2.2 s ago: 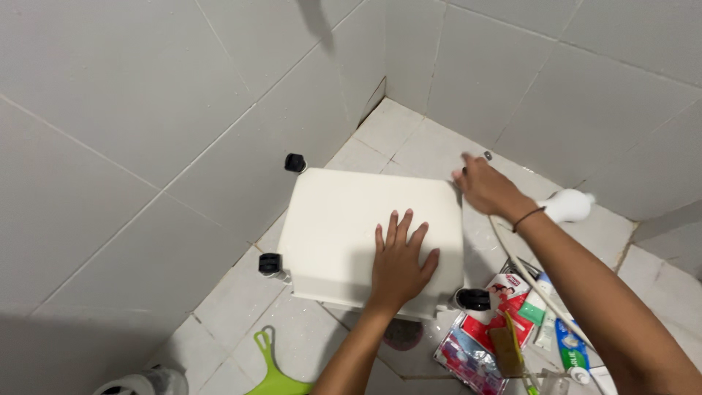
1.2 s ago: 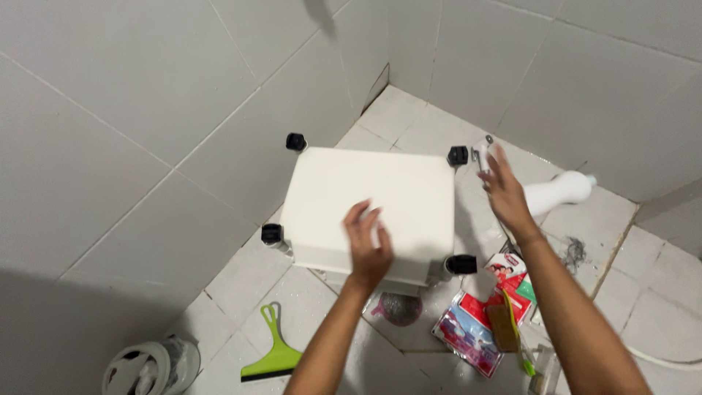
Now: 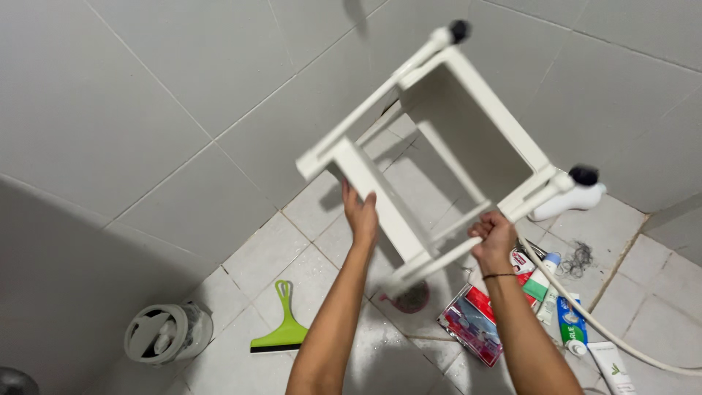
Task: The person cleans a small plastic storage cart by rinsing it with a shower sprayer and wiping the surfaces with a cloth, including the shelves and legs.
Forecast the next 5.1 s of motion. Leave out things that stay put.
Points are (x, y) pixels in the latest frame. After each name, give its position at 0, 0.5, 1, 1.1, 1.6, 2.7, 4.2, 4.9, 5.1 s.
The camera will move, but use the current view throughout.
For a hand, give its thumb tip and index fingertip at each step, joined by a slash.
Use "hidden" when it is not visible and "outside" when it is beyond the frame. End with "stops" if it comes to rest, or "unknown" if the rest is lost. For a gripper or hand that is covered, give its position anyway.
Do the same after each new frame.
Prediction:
white plastic storage cart: (433, 170) (380, 153) (418, 168) (413, 159) (418, 153) (408, 163) stops
large white bottle: (568, 201) (568, 201) (568, 201) (568, 201) (568, 201) (573, 173) (417, 186) (446, 192) (454, 196)
small whitish cloth: (478, 281) (478, 281) (478, 281) (478, 281) (478, 281) (478, 281) (494, 278) (532, 260) (598, 220)
left hand: (374, 193)/(367, 181) (449, 173)/(447, 175) (454, 206)/(457, 203) (442, 197)/(460, 189) (448, 213)/(439, 212) (462, 212)/(443, 209) (428, 190)/(404, 162) (422, 162)/(424, 154) (433, 166)/(437, 158)
right hand: (483, 218)/(489, 222) (383, 258)/(385, 236) (378, 279)/(377, 267) (396, 275)/(393, 266) (550, 226)/(552, 229) (547, 188)/(578, 185) (511, 290)/(508, 280) (559, 268)/(545, 250) (631, 211)/(615, 198)

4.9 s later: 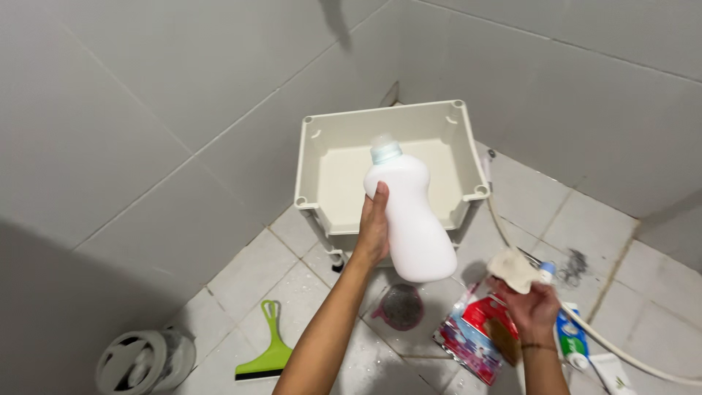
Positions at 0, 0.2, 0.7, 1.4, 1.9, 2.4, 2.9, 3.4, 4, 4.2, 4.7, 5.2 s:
large white bottle: (409, 214) (418, 218) (482, 237) (487, 239) (481, 242) (471, 242) (474, 217) (465, 243) (450, 233) (433, 227) (342, 162) (327, 181)
small whitish cloth: (512, 270) (573, 228) (567, 200) (541, 220) (514, 190) (504, 191) (494, 193) (481, 195) (496, 244) (475, 276) (438, 331) (432, 334)
left hand: (380, 186)/(388, 174) (392, 190)/(401, 178) (465, 210)/(465, 197) (472, 200)/(476, 194) (465, 218)/(469, 199) (455, 210)/(456, 195) (434, 186)/(434, 177) (454, 219)/(453, 191) (463, 232)/(441, 207) (452, 223)/(406, 194) (372, 166)/(302, 146) (357, 182)/(285, 183)
right hand: (535, 282)/(521, 263) (600, 222)/(583, 209) (576, 183)/(564, 199) (527, 240)/(558, 206) (515, 204)/(525, 175) (477, 232)/(507, 193) (476, 276)/(501, 229) (465, 229)/(464, 184) (504, 245)/(480, 240) (487, 266)/(463, 261) (436, 314)/(439, 312) (357, 223)/(367, 185)

